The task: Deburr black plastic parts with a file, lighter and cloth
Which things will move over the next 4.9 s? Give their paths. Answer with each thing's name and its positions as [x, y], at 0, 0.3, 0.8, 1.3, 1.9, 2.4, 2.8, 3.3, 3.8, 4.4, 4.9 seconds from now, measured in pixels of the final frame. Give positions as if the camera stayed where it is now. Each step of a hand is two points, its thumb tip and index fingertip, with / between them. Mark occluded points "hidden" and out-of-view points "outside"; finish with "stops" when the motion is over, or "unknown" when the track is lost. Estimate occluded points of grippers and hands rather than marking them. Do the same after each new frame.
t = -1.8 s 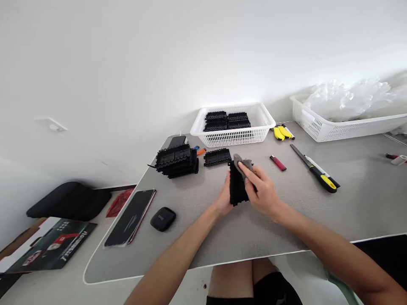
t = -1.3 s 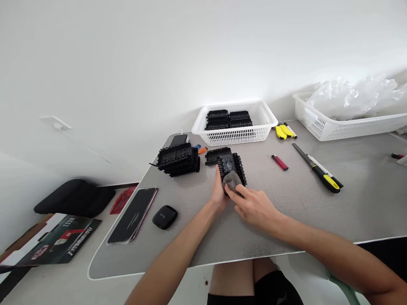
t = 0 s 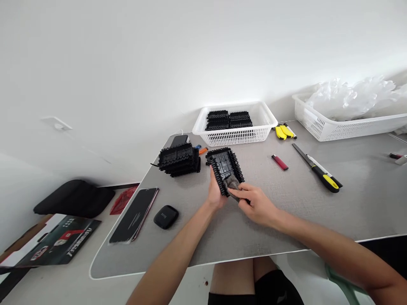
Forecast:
black plastic part: [226, 170] [224, 172] [232, 177] [233, 178] [213, 168] [228, 165] [226, 166] [237, 171] [244, 180] [238, 171] [239, 173]
grey cloth: [233, 185] [245, 178] [257, 169] [249, 166] [247, 173] [234, 178] [253, 159] [249, 162] [250, 159] [236, 176] [235, 181]
left hand: [213, 164]/[232, 165] [213, 163]/[236, 166] [229, 165]/[230, 164] [230, 166]/[230, 166] [206, 159]/[208, 160] [217, 164]/[219, 159] [210, 163]/[216, 155] [216, 167]/[235, 159] [228, 173]/[240, 164] [217, 167]/[239, 162] unknown
right hand: [242, 200]/[225, 192] [253, 187]/[240, 183] [260, 174]/[250, 160] [253, 181]/[242, 170] [253, 183]/[245, 178] [241, 198]/[227, 187] [260, 176]/[249, 165] [254, 179]/[243, 165] [255, 174]/[245, 160] [244, 188]/[232, 182] [247, 187]/[235, 178]

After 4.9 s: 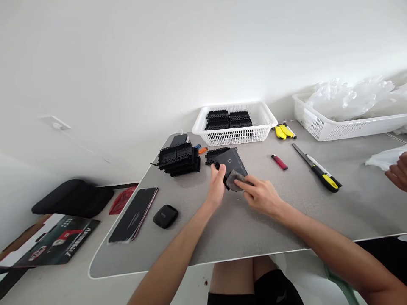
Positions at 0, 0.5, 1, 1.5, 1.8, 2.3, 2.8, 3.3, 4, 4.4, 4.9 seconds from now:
black plastic part: [238, 173] [238, 175] [240, 178] [241, 175] [245, 178] [246, 167] [238, 175] [243, 178] [238, 176] [227, 173] [223, 171]
grey cloth: [235, 180] [249, 164] [243, 170] [256, 169] [259, 178] [262, 169] [263, 167] [260, 175] [265, 180] [291, 148] [288, 160]
right hand: [247, 187]/[235, 177] [256, 178]/[244, 163] [257, 182]/[242, 172] [262, 167]/[253, 162] [254, 166]/[251, 172] [257, 164]/[256, 159] [265, 160]/[259, 158] [258, 169]/[247, 160] [258, 169]/[248, 165] [291, 152]/[289, 144] [285, 157]/[285, 156]

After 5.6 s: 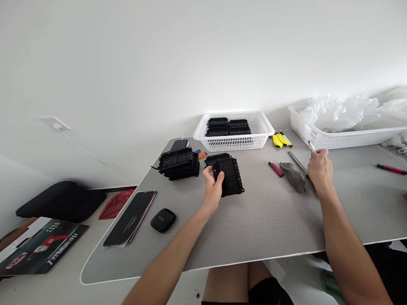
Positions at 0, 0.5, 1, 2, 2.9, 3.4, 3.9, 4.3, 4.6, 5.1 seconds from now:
black plastic part: [228, 176] [244, 196] [244, 192] [236, 171] [242, 172] [244, 174] stops
white marker with black cap: [314, 153] [272, 175] [266, 178] [263, 179] [266, 172] [265, 176] [264, 175] [266, 173] [274, 180] [268, 183]
left hand: [222, 171]/[214, 168] [244, 187]/[241, 180] [237, 178]/[236, 173] [233, 175]/[231, 170] [239, 178]/[236, 172] [241, 181]/[239, 173] stops
right hand: [313, 155]/[315, 155] [255, 174]/[255, 180] [253, 177]/[257, 181] [257, 170]/[258, 167] [250, 180]/[248, 183] [249, 183]/[252, 189] [248, 184]/[254, 191] [250, 181]/[253, 188] [253, 180]/[254, 180] [252, 181]/[252, 182]

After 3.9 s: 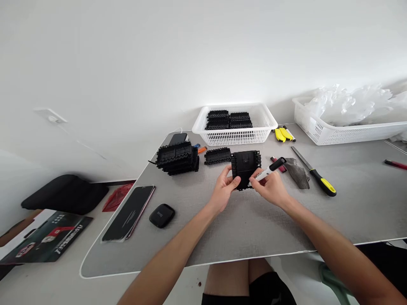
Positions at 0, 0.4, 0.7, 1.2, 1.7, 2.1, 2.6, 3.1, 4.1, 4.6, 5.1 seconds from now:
black plastic part: [246, 169] [246, 170] [244, 171] [245, 171] [245, 172] [252, 177] [254, 178] [251, 176] [241, 170] [239, 170] [240, 186]
white marker with black cap: [267, 172] [269, 170] [279, 177] [273, 180] [274, 182] [280, 176] [281, 176] [288, 173] [333, 176] [337, 182] [337, 182]
left hand: [242, 177]/[239, 169] [242, 176]/[239, 168] [241, 173]/[239, 167] [242, 174]/[240, 168] [242, 174]/[240, 169] [249, 179]/[246, 174] [250, 181]/[248, 176] [246, 178]/[245, 173] [237, 172]/[235, 168] [233, 170]/[235, 166] [232, 169]/[237, 173]
right hand: [249, 180]/[255, 188] [252, 178]/[255, 184] [255, 177]/[256, 176] [253, 177]/[254, 178] [254, 176]/[254, 178] [261, 169]/[260, 166] [261, 168]/[260, 165] [276, 160]/[274, 155] [332, 180]/[330, 172] [324, 171]/[323, 164] [255, 171]/[257, 182]

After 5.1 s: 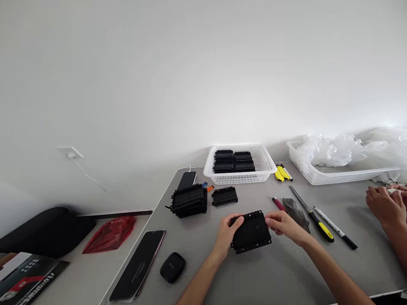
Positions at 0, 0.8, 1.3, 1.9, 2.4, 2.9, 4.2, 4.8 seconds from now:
black plastic part: [251, 232] [244, 146] [241, 155] stops
smartphone in clear case: [138, 265] [138, 265] [138, 265] [138, 265] [150, 249] [151, 253] [141, 251] [147, 250]
left hand: [244, 217]/[247, 219] [239, 141]/[236, 142] [242, 142]/[239, 145] [195, 166]/[193, 162] [160, 249]/[143, 244] [161, 251]/[143, 238] [141, 246]/[145, 241] [144, 251]/[143, 238]
right hand: [264, 219]/[265, 228] [250, 147]/[253, 150] [247, 154]/[248, 156] [280, 171]/[277, 166] [328, 265]/[321, 255] [326, 265]/[318, 256] [320, 262]/[314, 256] [318, 262]/[313, 256]

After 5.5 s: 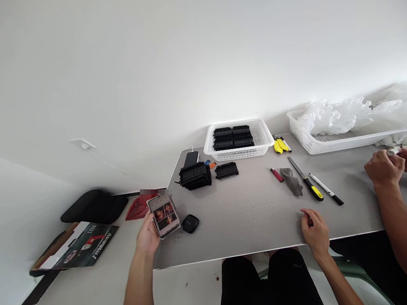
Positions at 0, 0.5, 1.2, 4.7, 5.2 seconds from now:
smartphone in clear case: [164, 215] [164, 217] [164, 217] [158, 225] [158, 226]
left hand: [156, 212]/[157, 206] [156, 213]/[156, 207] [150, 214]/[157, 205] [160, 221]/[157, 219] [159, 217]/[158, 220]

